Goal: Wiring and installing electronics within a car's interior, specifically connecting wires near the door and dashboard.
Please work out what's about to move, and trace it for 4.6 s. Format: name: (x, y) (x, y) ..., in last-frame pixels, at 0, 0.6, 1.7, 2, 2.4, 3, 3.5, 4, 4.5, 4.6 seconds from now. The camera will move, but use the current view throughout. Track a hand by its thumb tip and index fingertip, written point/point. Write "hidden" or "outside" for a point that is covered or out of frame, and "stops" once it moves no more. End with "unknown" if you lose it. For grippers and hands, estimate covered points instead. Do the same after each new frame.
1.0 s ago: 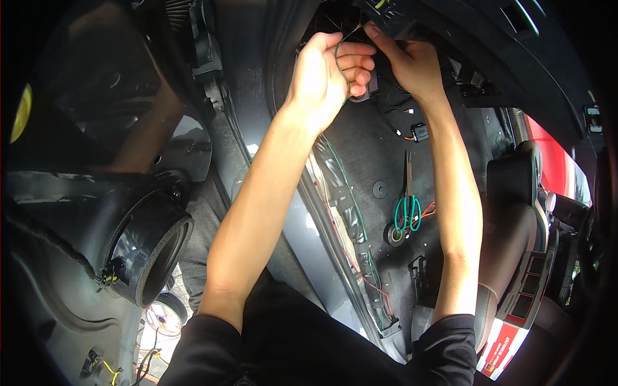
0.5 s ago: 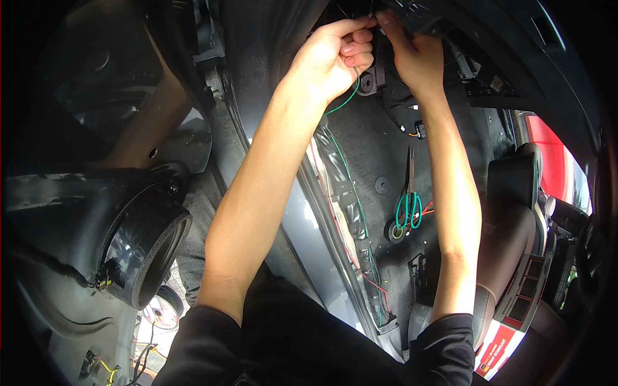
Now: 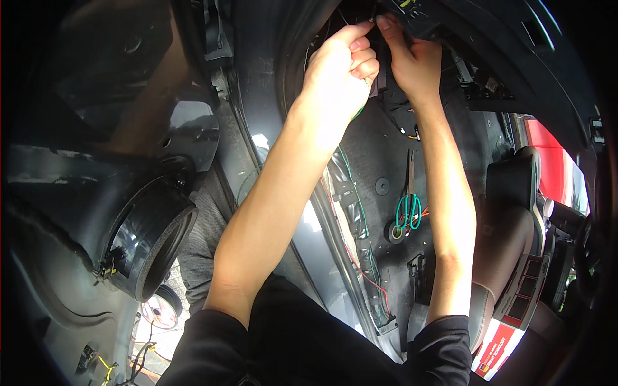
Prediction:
thin green wire: (360, 112) (290, 97) (357, 66) (356, 63) (285, 90) (376, 40) (359, 61) (358, 100) (350, 89) (343, 85)
left hand: (365, 29)/(359, 36) (365, 34)/(366, 33) (362, 29)/(383, 43) (370, 36)/(374, 33) (369, 39)/(373, 36) (380, 39)/(382, 42) (355, 25)/(375, 41) (366, 29)/(378, 32) (351, 25)/(363, 38) (344, 22)/(367, 42)
right hand: (380, 22)/(381, 18) (384, 25)/(391, 47) (388, 42)/(388, 40) (388, 35)/(387, 29) (391, 38)/(387, 37) (389, 37)/(389, 35) (379, 28)/(383, 34) (382, 31)/(386, 39) (374, 24)/(369, 27) (372, 24)/(365, 27)

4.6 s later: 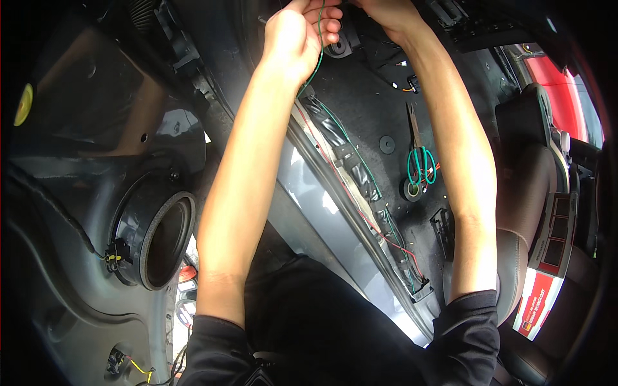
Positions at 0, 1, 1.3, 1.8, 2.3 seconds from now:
thin green wire: (321, 50) (303, 48) (298, 47) hidden hidden
left hand: outside/(330, 3) outside outside outside outside
right hand: outside (345, 5)/(356, 5) outside outside outside

